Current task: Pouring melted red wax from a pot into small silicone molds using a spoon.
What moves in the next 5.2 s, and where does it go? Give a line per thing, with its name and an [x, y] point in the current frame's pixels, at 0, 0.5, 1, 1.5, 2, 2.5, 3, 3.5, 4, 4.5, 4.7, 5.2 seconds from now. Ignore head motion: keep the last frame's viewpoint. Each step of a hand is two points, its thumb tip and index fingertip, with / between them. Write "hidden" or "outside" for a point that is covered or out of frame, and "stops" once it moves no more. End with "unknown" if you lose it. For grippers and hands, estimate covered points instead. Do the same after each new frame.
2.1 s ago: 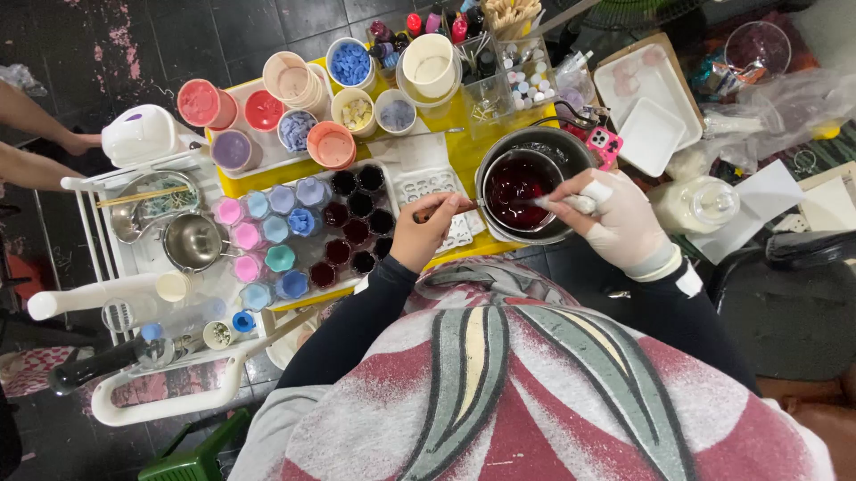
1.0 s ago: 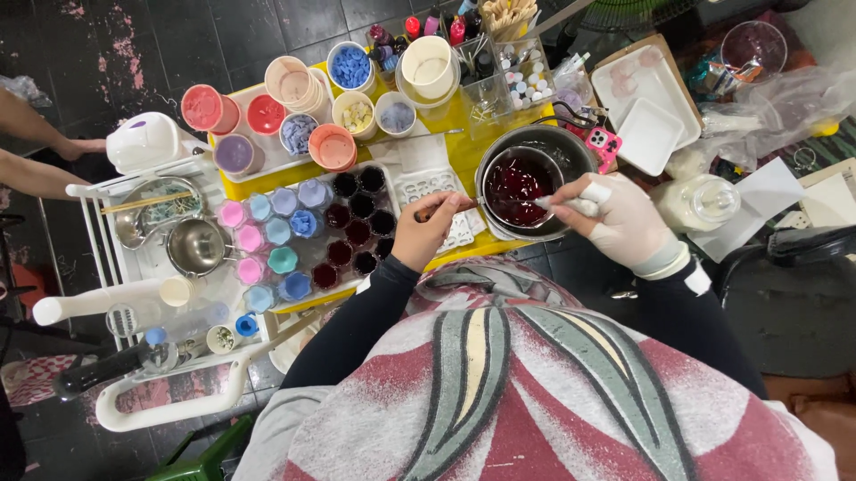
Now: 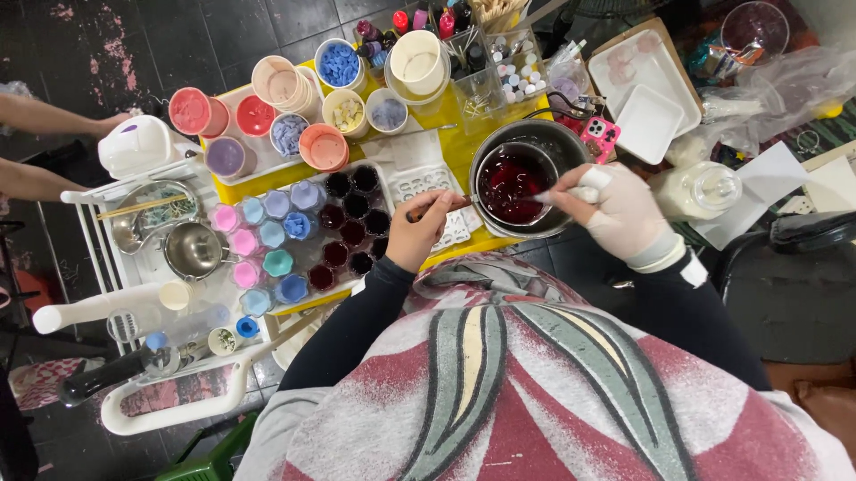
metal spoon with white handle: [547, 196] [546, 200] [554, 204] [557, 207] [540, 203] [538, 183] [538, 177] [551, 173] [562, 173] [565, 177] [535, 184] [545, 180]
right hand: [556, 199]/[560, 193] [557, 202]/[560, 197] [561, 208]/[564, 201] [560, 212]/[564, 207] [549, 210]/[552, 204] [543, 194]/[548, 187] [543, 192]/[547, 184] [555, 181]/[563, 178] [566, 176]/[577, 176] [573, 177]/[580, 175] [541, 192]/[548, 185] [549, 192]/[557, 185]

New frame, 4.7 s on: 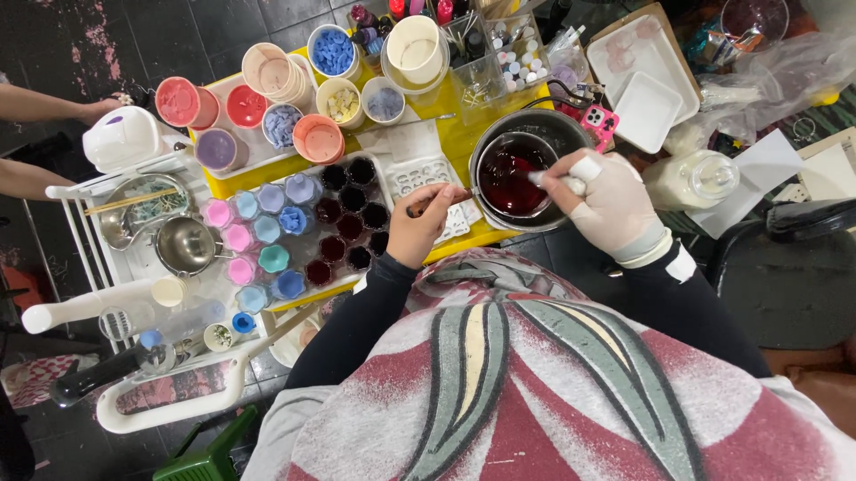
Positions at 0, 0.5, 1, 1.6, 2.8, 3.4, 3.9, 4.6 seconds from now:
metal spoon with white handle: [540, 178] [550, 174] [587, 185] [591, 186] [655, 184] [612, 161] [621, 174] [646, 158]
right hand: [546, 186]/[553, 179] [554, 187]/[562, 179] [614, 210]/[616, 192] [619, 206]/[646, 201] [695, 187]/[723, 189] [651, 160]/[660, 152] [640, 166]/[665, 161] [674, 157]/[699, 147]

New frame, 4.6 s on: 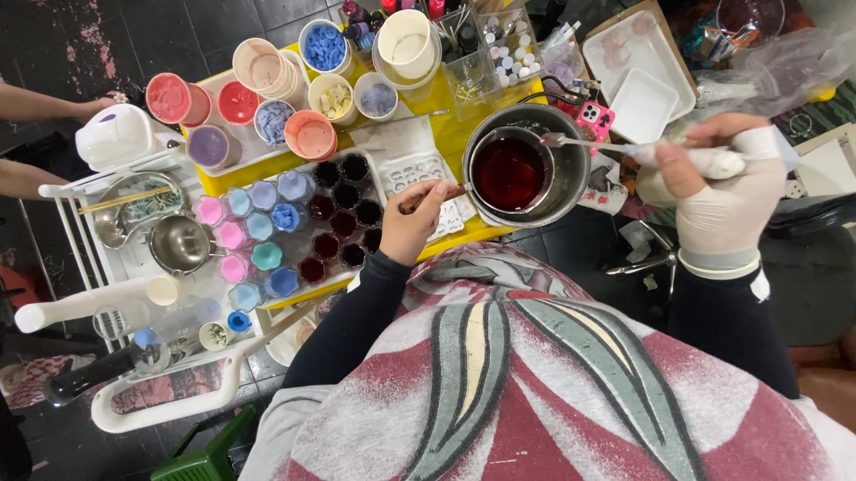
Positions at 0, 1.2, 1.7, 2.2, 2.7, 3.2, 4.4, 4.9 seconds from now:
metal spoon with white handle: [637, 151] [551, 154] [535, 169] [558, 165] [562, 150] [539, 158] [534, 170] [554, 172]
right hand: [664, 149]/[690, 139] [554, 164]/[566, 154] [544, 165]/[548, 160] [563, 152]/[567, 152] [567, 140]/[573, 139] [543, 167]/[551, 159] [541, 166]/[543, 162] [558, 165]/[563, 164]

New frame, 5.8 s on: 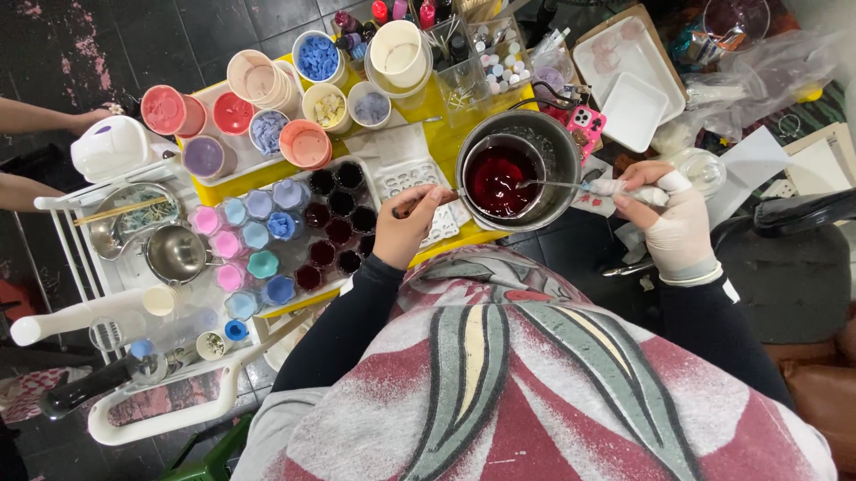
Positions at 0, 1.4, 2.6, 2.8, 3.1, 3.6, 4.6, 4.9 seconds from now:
metal spoon with white handle: [588, 187] [608, 161] [590, 164] [558, 154] [536, 182] [537, 185] [556, 167] [527, 184]
right hand: [618, 202]/[630, 189] [647, 160]/[666, 158] [622, 160]/[630, 152] [564, 156]/[572, 147] [542, 177]/[551, 171] [532, 190]/[548, 176] [550, 163]/[563, 161] [525, 190]/[535, 175]

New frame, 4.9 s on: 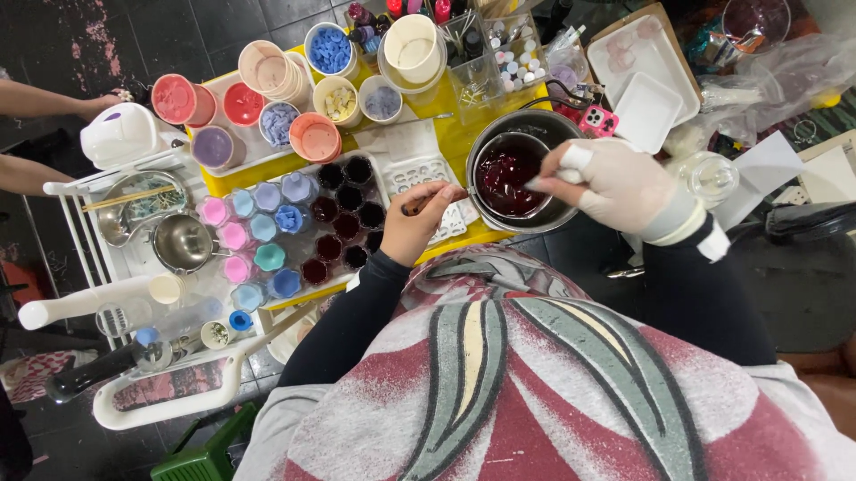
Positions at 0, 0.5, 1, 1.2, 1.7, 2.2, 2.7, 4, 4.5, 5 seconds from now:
metal spoon with white handle: [539, 183] [550, 185] [568, 173] [547, 157] [541, 174] [562, 178] [567, 156] [543, 172] [562, 168] [547, 162]
right hand: [538, 189]/[548, 174] [552, 189]/[560, 177] [572, 162]/[577, 162] [553, 161]/[560, 153] [552, 174]/[557, 166] [569, 165]/[576, 164] [578, 143]/[584, 142] [555, 170]/[562, 163] [573, 155]/[576, 155] [560, 161]/[567, 156]

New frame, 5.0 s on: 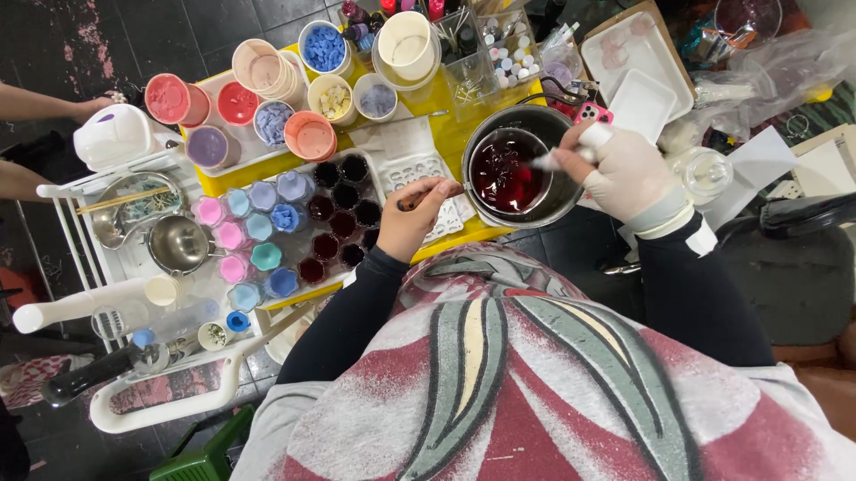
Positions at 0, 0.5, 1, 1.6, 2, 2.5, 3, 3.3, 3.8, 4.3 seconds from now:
metal spoon with white handle: [547, 160] [557, 154] [546, 152] [542, 153] [558, 151] [541, 155] [533, 170] [558, 149] [541, 155] [536, 166]
right hand: [560, 159]/[567, 154] [566, 138]/[571, 138] [547, 157]/[565, 142] [540, 163]/[547, 154] [558, 145]/[567, 142] [542, 162]/[553, 150] [538, 175]/[542, 168] [566, 145]/[568, 142] [548, 160]/[554, 154] [547, 168]/[551, 161]

